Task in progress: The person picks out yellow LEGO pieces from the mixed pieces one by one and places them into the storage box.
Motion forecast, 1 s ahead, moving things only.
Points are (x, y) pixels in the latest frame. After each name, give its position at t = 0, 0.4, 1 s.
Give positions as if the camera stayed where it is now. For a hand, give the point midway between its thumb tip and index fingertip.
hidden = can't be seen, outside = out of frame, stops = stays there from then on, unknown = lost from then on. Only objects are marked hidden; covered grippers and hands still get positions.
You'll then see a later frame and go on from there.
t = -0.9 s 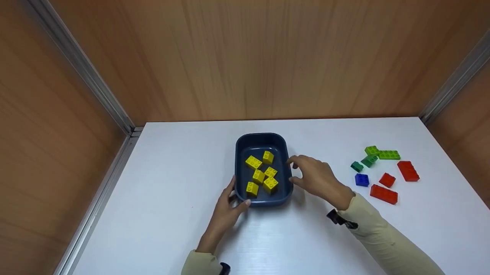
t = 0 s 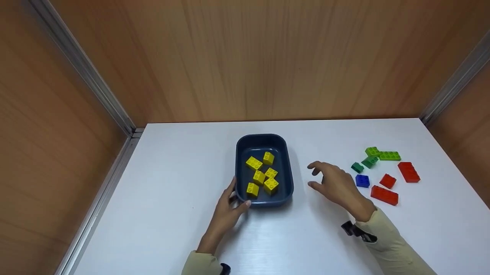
right hand: (305, 176) (312, 179) (321, 184)

